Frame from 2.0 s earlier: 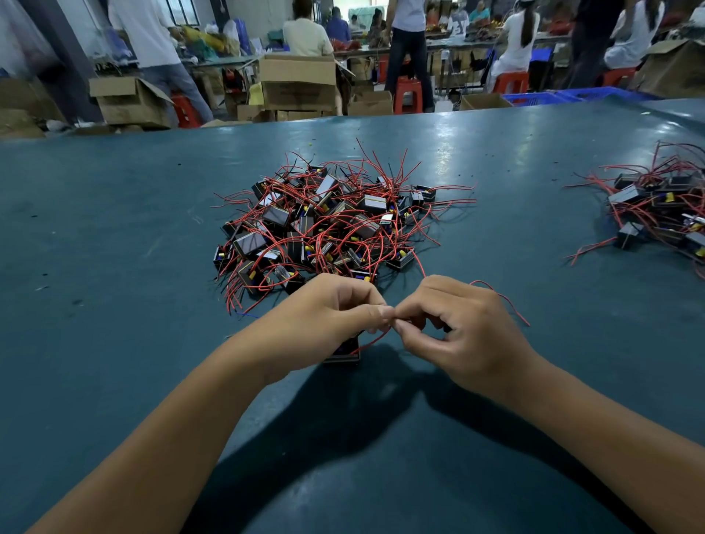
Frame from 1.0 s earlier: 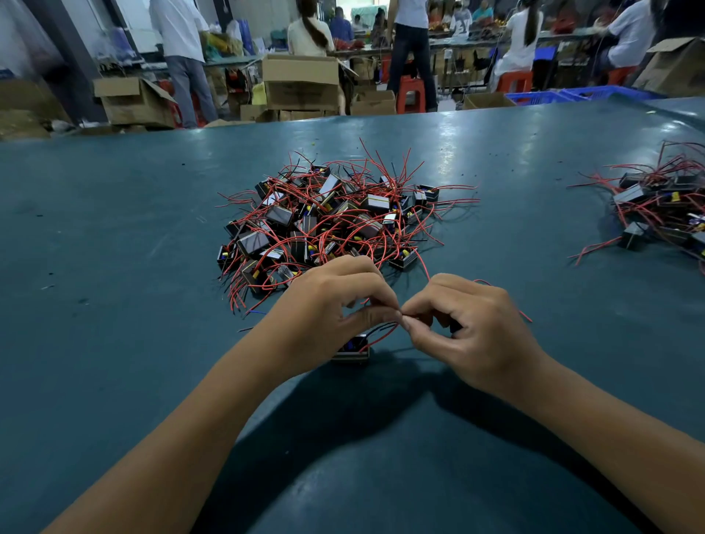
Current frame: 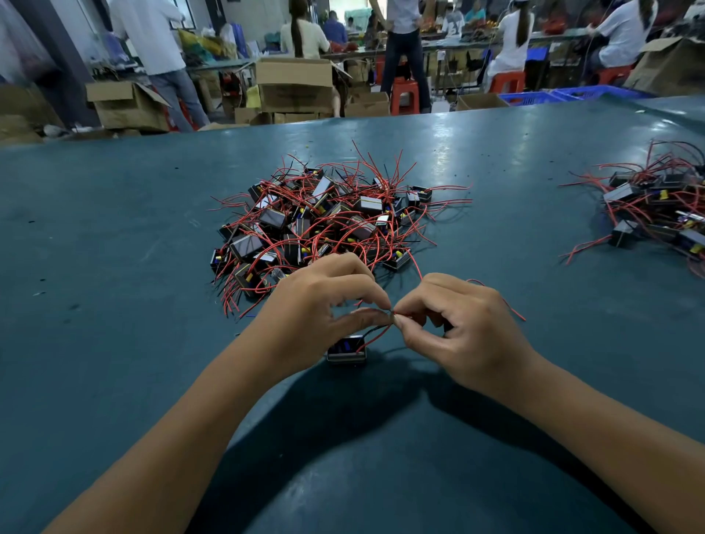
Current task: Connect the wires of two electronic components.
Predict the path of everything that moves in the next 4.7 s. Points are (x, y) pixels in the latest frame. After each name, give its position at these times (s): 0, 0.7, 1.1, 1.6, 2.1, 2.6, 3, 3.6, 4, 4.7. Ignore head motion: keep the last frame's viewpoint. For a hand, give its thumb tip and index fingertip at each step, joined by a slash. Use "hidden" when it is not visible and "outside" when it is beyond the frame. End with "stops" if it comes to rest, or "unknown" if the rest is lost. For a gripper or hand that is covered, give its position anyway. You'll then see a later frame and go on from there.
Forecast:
black electronic module with red, black and blue wires: (346, 349) (351, 350) (356, 352) (344, 355) (333, 358) (333, 358) (336, 359) (345, 353) (351, 350) (363, 356)
left hand: (390, 315)/(387, 307) (395, 306)/(388, 312) (389, 302)/(383, 316) (395, 327)/(393, 327) (369, 308)/(369, 311) (378, 318)/(372, 329) (378, 312)/(376, 324) (377, 312)/(369, 305) (378, 309)/(367, 296) (388, 311)/(377, 298)
right hand: (400, 310)/(405, 316) (400, 310)/(403, 315) (399, 311)/(404, 317) (399, 312)/(406, 319) (416, 290)/(409, 302) (401, 347)/(393, 337) (407, 310)/(407, 317) (402, 304)/(397, 311) (400, 299)/(395, 307) (394, 300)/(396, 306)

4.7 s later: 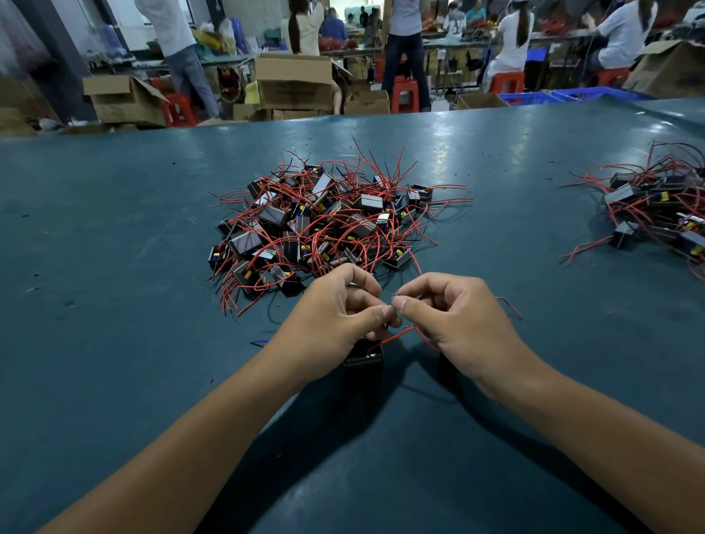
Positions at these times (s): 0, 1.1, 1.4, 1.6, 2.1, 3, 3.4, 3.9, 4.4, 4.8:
black electronic module with red and black wires: hidden (422, 329) (426, 325) (430, 325) (430, 322) (442, 310) (441, 315) (439, 319) (435, 323) (433, 324)
left hand: (389, 309)/(377, 297) (377, 307)/(371, 328) (371, 304)/(375, 307) (382, 319)/(384, 311) (378, 312)/(380, 308) (389, 310)/(397, 315) (380, 300)/(384, 285) (387, 299)/(382, 297) (386, 297)/(378, 320) (384, 301)/(379, 326)
right hand: (394, 298)/(396, 305) (388, 318)/(390, 320) (390, 316)/(394, 319) (391, 316)/(393, 317) (388, 315)/(390, 320) (401, 301)/(404, 311) (397, 308)/(404, 318) (392, 312)/(395, 321) stops

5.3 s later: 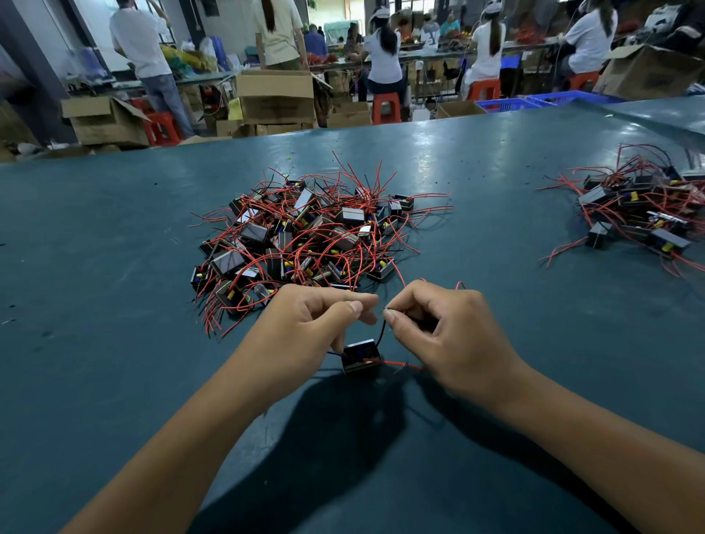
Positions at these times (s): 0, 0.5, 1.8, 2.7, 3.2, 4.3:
black electronic module with red, black and blue wires: (360, 356) (364, 357) (348, 356) (381, 317) (375, 335) hidden
black electronic module with red and black wires: (427, 324) (427, 320) (450, 339) (425, 308) (403, 324) hidden
left hand: (349, 303)/(378, 301) (383, 330)/(388, 317) (369, 349)/(358, 311) (375, 327)/(375, 314) (406, 353)/(372, 328) (314, 283)/(314, 284)
right hand: (389, 314)/(396, 324) (384, 310)/(390, 319) (441, 343)/(413, 303) (414, 289)/(414, 300) (377, 328)/(403, 322) (392, 251)/(405, 242)

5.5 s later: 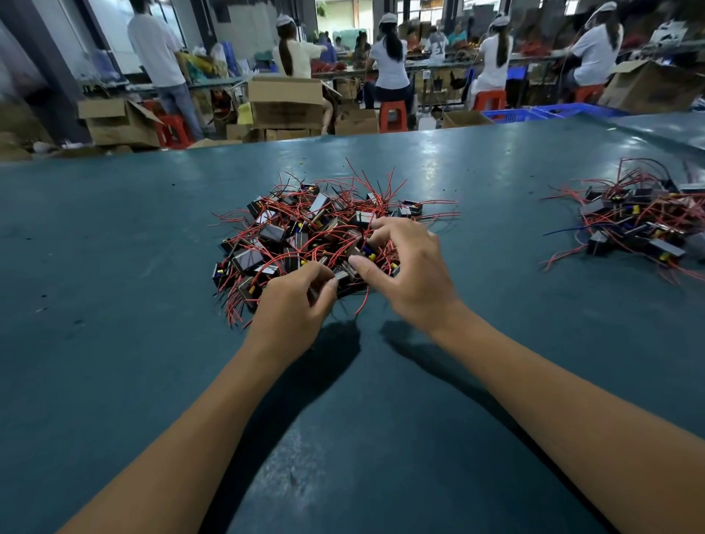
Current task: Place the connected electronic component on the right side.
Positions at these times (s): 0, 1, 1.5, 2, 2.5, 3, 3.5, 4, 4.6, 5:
black module with yellow part and red wires: (347, 282) (348, 290) (325, 270) (324, 276) (334, 274) (321, 276) (326, 279) (310, 267) (317, 268) (359, 317)
left hand: (335, 280)/(336, 281) (346, 289)/(348, 291) (319, 266)/(331, 262) (321, 270)/(341, 264) (337, 273)/(347, 259) (323, 273)/(336, 263) (325, 274)/(339, 266) (310, 263)/(312, 259) (317, 269)/(321, 269) (361, 313)/(376, 305)
right hand: (353, 259)/(372, 246) (379, 298)/(387, 308) (379, 304)/(387, 314) (362, 335)/(376, 345) (353, 347)/(368, 357) (353, 351)/(375, 362) (350, 341)/(377, 360) (356, 339)/(378, 355) (389, 282)/(400, 307) (414, 252)/(418, 284)

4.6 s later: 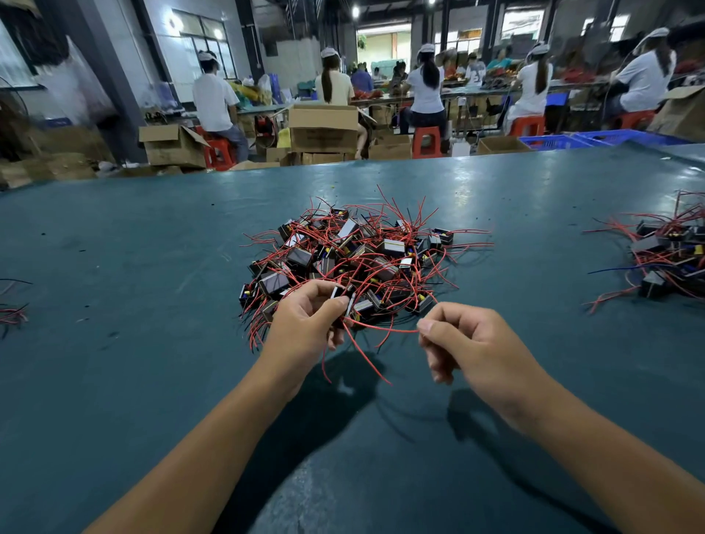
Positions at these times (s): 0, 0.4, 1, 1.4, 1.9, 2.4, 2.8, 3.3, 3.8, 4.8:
black module with yellow part and red wires: (342, 302) (382, 355) (381, 388) stops
black module with yellow part and red wires: (366, 309) (366, 309) (359, 315) (361, 309) (387, 291) (433, 295) (434, 314) (411, 324) (409, 323) (433, 331)
left hand: (342, 299)/(346, 299) (385, 348)/(401, 341) (342, 323)/(339, 296) (355, 322)/(346, 301) (374, 302)/(359, 283) (416, 335)/(416, 323) (383, 315)/(387, 307) (406, 343)/(395, 311) (405, 339)/(395, 311) (415, 346)/(397, 314)
right hand: (416, 320)/(426, 348) (444, 289)/(447, 324) (430, 307)/(440, 340) (430, 305)/(440, 338) (417, 309)/(414, 311) (440, 286)/(429, 298) (437, 293)/(427, 304) (436, 297)/(416, 319) (432, 325)/(437, 326) (433, 350)/(431, 322)

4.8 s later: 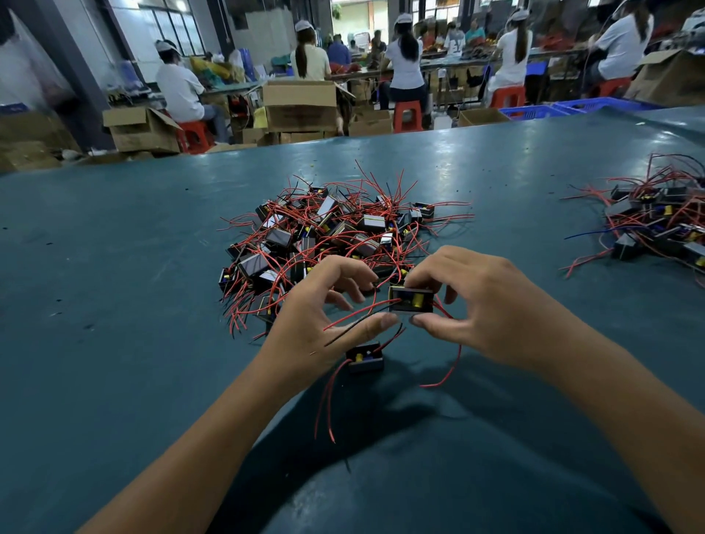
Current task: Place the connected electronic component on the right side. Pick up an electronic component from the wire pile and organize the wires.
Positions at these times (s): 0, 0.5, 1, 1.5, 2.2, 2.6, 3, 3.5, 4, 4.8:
black module with yellow part and red wires: (365, 359) (365, 359) (365, 359) (365, 359) (365, 359) (365, 359) (371, 357) (381, 352) (385, 346) (358, 342)
black module with yellow part and red wires: (411, 299) (415, 296) (412, 296) (425, 290) (448, 333) (444, 330) (442, 325) (445, 332) (445, 327) (455, 340)
left hand: (394, 314)/(375, 284) (378, 290)/(383, 300) (369, 281)/(370, 292) (361, 284)/(365, 291) (377, 322)/(382, 319) (388, 322)/(393, 316) (392, 322)/(393, 307) (370, 310)/(371, 312) (394, 357)/(385, 330) (390, 349)/(390, 346)
right hand: (412, 318)/(409, 290) (414, 311)/(413, 286) (411, 311)/(414, 290) (424, 303)/(427, 289) (444, 340)/(446, 322) (407, 332)/(403, 321) (408, 331)/(409, 327) (415, 317)/(419, 318) (420, 306)/(418, 305) (421, 302)/(423, 307)

